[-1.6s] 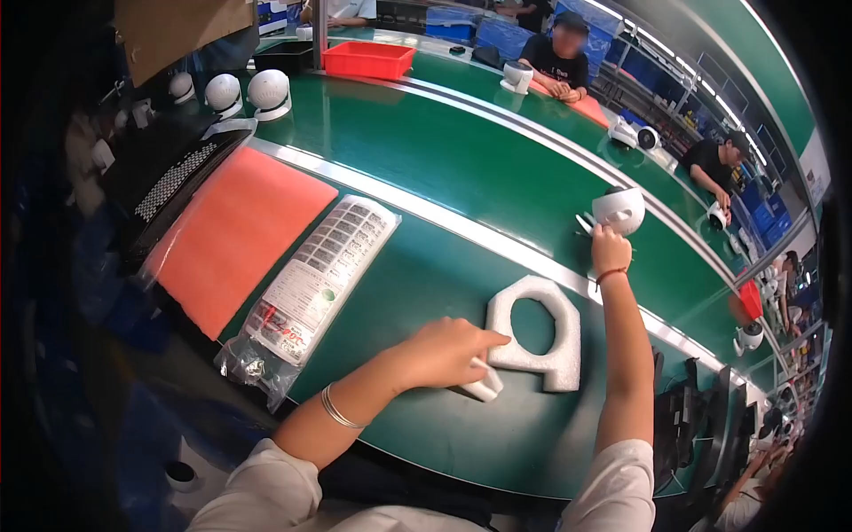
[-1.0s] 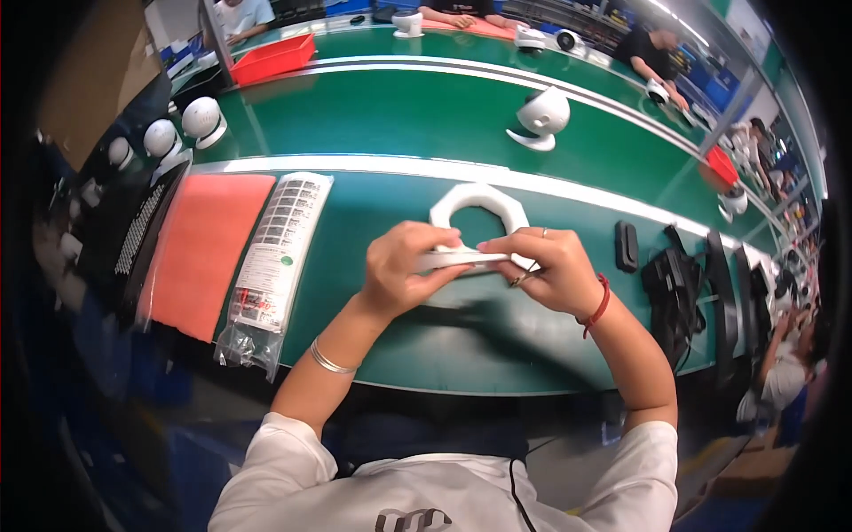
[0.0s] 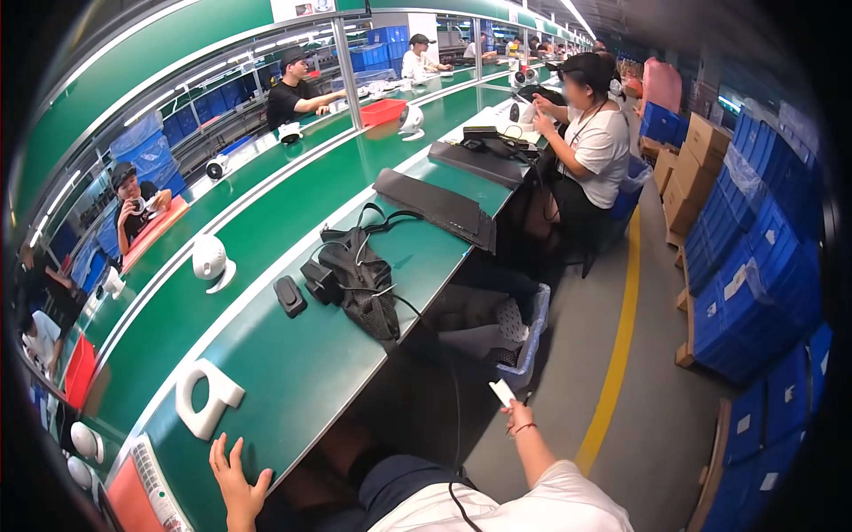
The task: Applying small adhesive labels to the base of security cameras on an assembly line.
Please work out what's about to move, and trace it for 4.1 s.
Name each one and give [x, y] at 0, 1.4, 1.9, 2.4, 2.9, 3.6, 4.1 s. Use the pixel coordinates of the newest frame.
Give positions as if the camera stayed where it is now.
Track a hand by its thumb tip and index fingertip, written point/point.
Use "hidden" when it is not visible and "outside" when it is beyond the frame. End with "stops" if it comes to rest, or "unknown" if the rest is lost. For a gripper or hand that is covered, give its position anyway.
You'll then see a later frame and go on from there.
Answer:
black tweezers: hidden hidden hidden hidden hidden [259, 369] [142, 440]
left hand: [267, 474]/[240, 446] [278, 464]/[250, 441] [290, 463]/[262, 442] [287, 460]/[264, 440] [275, 468]/[259, 455] [213, 478]/[214, 468] [162, 521]/outside
right hand: [510, 397]/[506, 403] [396, 437]/[400, 438] [469, 442]/[475, 443] [417, 427]/[414, 423] [495, 403]/[503, 401] [277, 385]/[266, 384] [146, 432]/[142, 425]

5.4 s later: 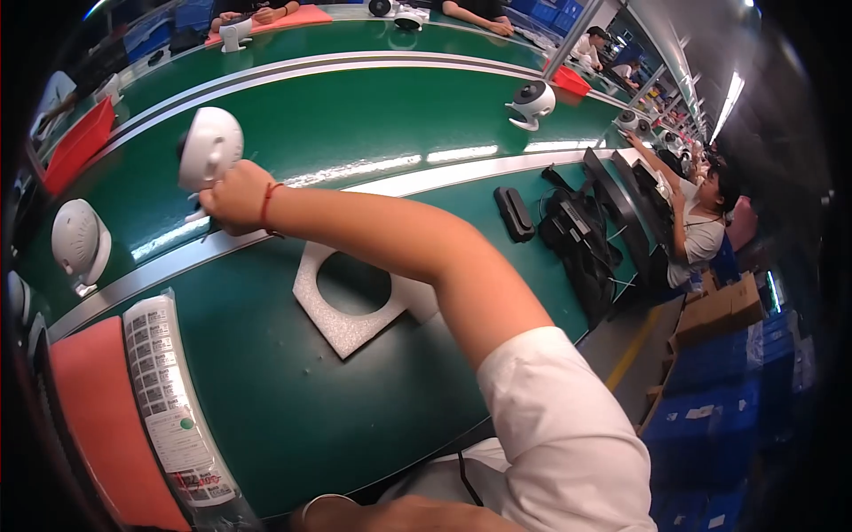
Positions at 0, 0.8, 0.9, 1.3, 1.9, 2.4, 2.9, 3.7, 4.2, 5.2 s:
white security camera: [210, 150] [283, 143] [316, 155] [368, 289] [364, 263] stops
white security camera: [80, 241] [80, 241] [80, 241] [80, 241] [80, 241] [133, 204] [167, 170] [321, 143] [462, 201] [493, 237]
black tweezers: [197, 214] [301, 224] [321, 227] [416, 239] hidden hidden hidden hidden hidden hidden
left hand: outside outside/[548, 498] [487, 479]/[492, 456] [383, 378]/[346, 339] [204, 314]/[162, 281] [162, 250]/[142, 237] [202, 211]/[183, 221] [327, 198]/[330, 182] [176, 422]/[134, 396] [221, 500]/[231, 493]
right hand: [221, 207]/[225, 204] [289, 185]/[288, 180] [334, 193]/[327, 176] [408, 270]/[409, 244] [563, 173]/[552, 174] [531, 227]/[528, 247] [506, 233]/[502, 250] [311, 161]/[327, 96] [490, 210]/[445, 141] [488, 373]/[479, 350]

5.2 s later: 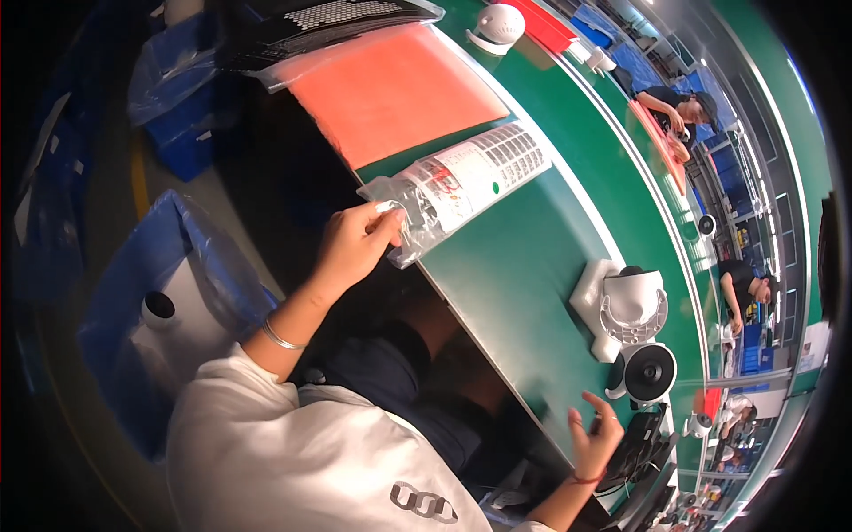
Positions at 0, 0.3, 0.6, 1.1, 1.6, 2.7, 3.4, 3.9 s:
white security camera: [499, 27] [499, 27] [499, 27] [499, 27] [499, 27] [499, 27] [499, 27] [570, 102]
sheet of small printed labels: hidden hidden hidden hidden hidden [453, 353] [498, 313] [504, 294]
black tweezers: hidden [479, 335] [410, 218] [429, 225] [426, 231] [574, 353] [586, 147] [583, 89]
left hand: [399, 215]/[399, 226] [387, 219]/[392, 239] [385, 210]/[400, 201] [394, 207]/[393, 192] [403, 210]/[415, 202] [259, 272]/[278, 205] [504, 316]/[502, 300] [498, 316]/[492, 282]
right hand: [570, 414]/[587, 399] [462, 320]/[474, 307] [410, 222]/[423, 221] [437, 227]/[442, 222] [420, 232]/[442, 227] [557, 360]/[525, 321] [575, 166]/[587, 148] [558, 96]/[597, 98]

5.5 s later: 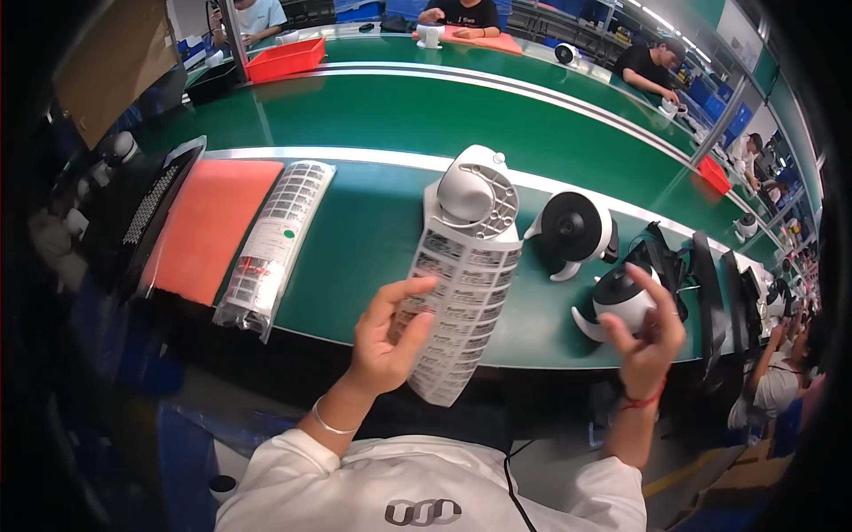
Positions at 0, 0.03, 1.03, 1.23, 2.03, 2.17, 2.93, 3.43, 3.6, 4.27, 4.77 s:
sheet of small printed labels: [455, 314] [459, 315] [429, 310] [440, 314] [425, 304] [431, 302] [434, 318] [431, 316] [414, 316] [413, 316] [421, 313]
black tweezers: hidden hidden [515, 270] [509, 275] [562, 313] [564, 325] [514, 290] [524, 288] [530, 276] [497, 286] [493, 283]
left hand: [428, 318]/[425, 280] [432, 320]/[431, 283] [457, 270]/[476, 230] [461, 270]/[468, 253] [443, 244]/[447, 238] [442, 241]/[444, 239] [448, 267]/[460, 245] [451, 271]/[463, 228] [447, 274]/[455, 213] [436, 278]/[448, 226] [437, 281]/[450, 230]
right hand: [592, 328]/[635, 270] [576, 327]/[617, 269] [477, 287]/[478, 253] [479, 289]/[476, 268] [537, 302]/[541, 307] [533, 328]/[544, 317] [484, 292]/[495, 267] [498, 284]/[503, 270] [507, 272]/[511, 257] [494, 286]/[483, 262] [490, 283]/[480, 259]

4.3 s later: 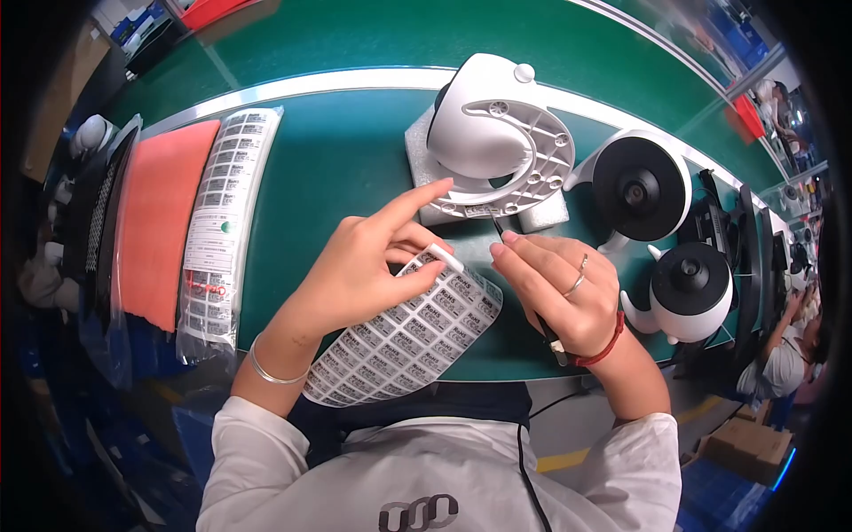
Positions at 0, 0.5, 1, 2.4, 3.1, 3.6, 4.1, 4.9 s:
sheet of small printed labels: [406, 334] [417, 328] [418, 326] [412, 331] [411, 331] [416, 329] [419, 330] [429, 329]
black tweezers: [528, 286] [523, 281] [518, 281] [555, 273] [541, 264] [563, 248] [564, 252] [557, 271]
left hand: [435, 269]/[447, 183] [437, 273]/[451, 189] [441, 272]/[452, 191] [441, 265]/[458, 185] [443, 262]/[460, 186] [440, 264]/[461, 189] [435, 269]/[459, 191] [437, 274]/[463, 198]
right hand: [522, 280]/[508, 249] [516, 276]/[503, 245] [513, 275]/[500, 248] [520, 243]/[526, 225] [517, 232]/[522, 224] [530, 226]/[530, 218] [524, 233]/[527, 223] [519, 246]/[525, 237]

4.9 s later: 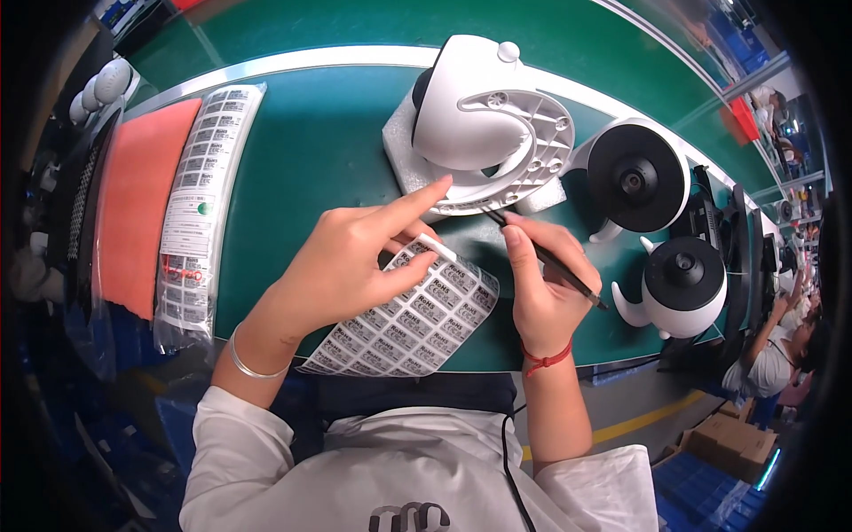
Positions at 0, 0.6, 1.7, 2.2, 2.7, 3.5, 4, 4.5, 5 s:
white security camera: [485, 122] [485, 122] [485, 122] [485, 122] [459, 46] outside outside stops
white security camera: [634, 180] [634, 180] [634, 180] [634, 180] [634, 180] [634, 180] [634, 180] [620, 148] [579, 162]
white foam ring holder: [454, 157] [454, 157] [454, 157] [454, 157] [454, 157] [454, 157] [462, 156] [387, 160] [372, 166]
sheet of small printed labels: [410, 317] [418, 314] [414, 314] [409, 322] [423, 331] [400, 330] [455, 338] [384, 305] [372, 308]
black tweezers: [547, 258] [544, 260] [522, 272] [684, 276] [508, 19] [405, 24] [494, 107] [572, 210] [489, 229]
left hand: [419, 258]/[449, 177] [416, 257]/[444, 182] [419, 254]/[444, 178] [424, 258]/[436, 180] [410, 295]/[395, 224] [358, 305]/[359, 290] [462, 285]/[466, 198] [373, 249]/[361, 174] [356, 256]/[347, 182]
right hand: [507, 231]/[513, 221] [504, 235]/[510, 224] [495, 235]/[503, 230] [633, 209]/[623, 178] [496, 62]/[509, 38] [421, 20]/[427, 24] [623, 279]/[622, 258] [599, 213]/[599, 217] [531, 222]/[532, 211]

